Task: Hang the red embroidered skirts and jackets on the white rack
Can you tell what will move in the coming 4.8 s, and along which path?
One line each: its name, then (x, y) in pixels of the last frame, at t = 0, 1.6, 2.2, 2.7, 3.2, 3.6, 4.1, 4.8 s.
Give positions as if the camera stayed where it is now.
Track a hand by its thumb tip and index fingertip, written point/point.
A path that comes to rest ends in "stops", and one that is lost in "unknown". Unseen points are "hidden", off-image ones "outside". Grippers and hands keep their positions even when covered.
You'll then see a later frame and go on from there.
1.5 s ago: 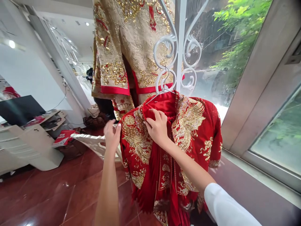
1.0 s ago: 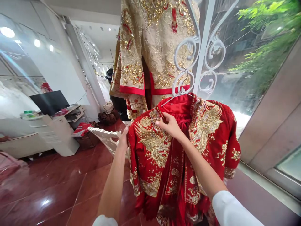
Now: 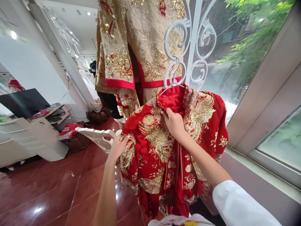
red jacket with gold phoenix embroidery: (172, 138) (177, 139) (174, 135) (179, 136) (171, 136) (169, 132) (168, 132) (170, 134)
left hand: (128, 135)/(128, 134) (157, 99)/(152, 102) (156, 153)/(152, 150) (174, 152)/(177, 153) (160, 165)/(160, 166) (158, 172)/(158, 178) (153, 181)/(154, 182) (168, 192)/(164, 195)

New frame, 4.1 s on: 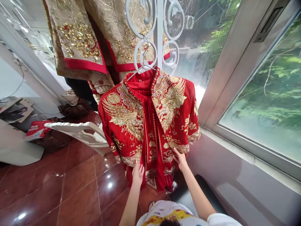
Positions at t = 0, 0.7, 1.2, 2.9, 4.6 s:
left hand: (137, 161)/(138, 162) (149, 165)/(146, 168) (152, 160)/(149, 159) unknown

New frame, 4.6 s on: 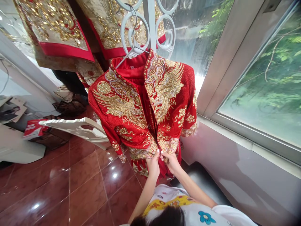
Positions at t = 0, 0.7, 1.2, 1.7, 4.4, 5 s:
right hand: (160, 153)/(162, 152) (159, 152)/(162, 149) (160, 153)/(161, 149) (159, 153)/(159, 149) (157, 149)/(157, 153) (156, 149)/(158, 152)

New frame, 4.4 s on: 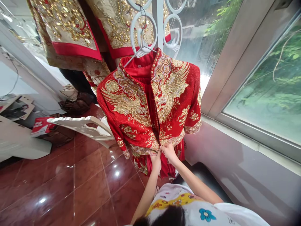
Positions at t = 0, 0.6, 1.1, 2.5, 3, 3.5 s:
red jacket with gold phoenix embroidery: (151, 104) (151, 103) (152, 104) (152, 108) (153, 108) (153, 111)
left hand: (161, 149)/(156, 145) (160, 149)/(160, 148) (160, 148)/(158, 148) (166, 149)/(163, 143) (163, 146)/(163, 152) (125, 90)/(122, 82)
right hand: (161, 147)/(162, 151) (160, 147)/(162, 151) (158, 148)/(159, 151) (153, 112)/(153, 116) (159, 75)/(158, 86) (182, 68)/(177, 64)

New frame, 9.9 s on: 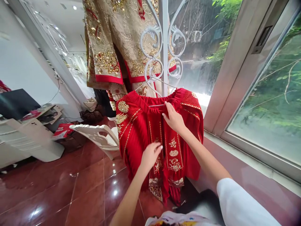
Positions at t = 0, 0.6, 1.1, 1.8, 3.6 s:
red pleated embroidered skirt: (160, 141) (161, 139) (163, 143) (162, 145) (148, 157)
left hand: (158, 141)/(160, 136) (156, 154)/(157, 154) (159, 115)/(158, 114) (154, 121)/(156, 123) (110, 136)/(118, 132)
right hand: (164, 116)/(163, 106) (168, 151)/(167, 151) (161, 117)/(160, 121) (160, 128)/(159, 132) (183, 104)/(179, 107)

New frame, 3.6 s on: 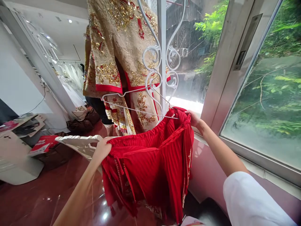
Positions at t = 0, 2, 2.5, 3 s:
red pleated embroidered skirt: (150, 166) outside stops
left hand: (110, 145)/(118, 141) (154, 163)/(156, 163) (161, 165)/(163, 160) (162, 167)/(163, 169)

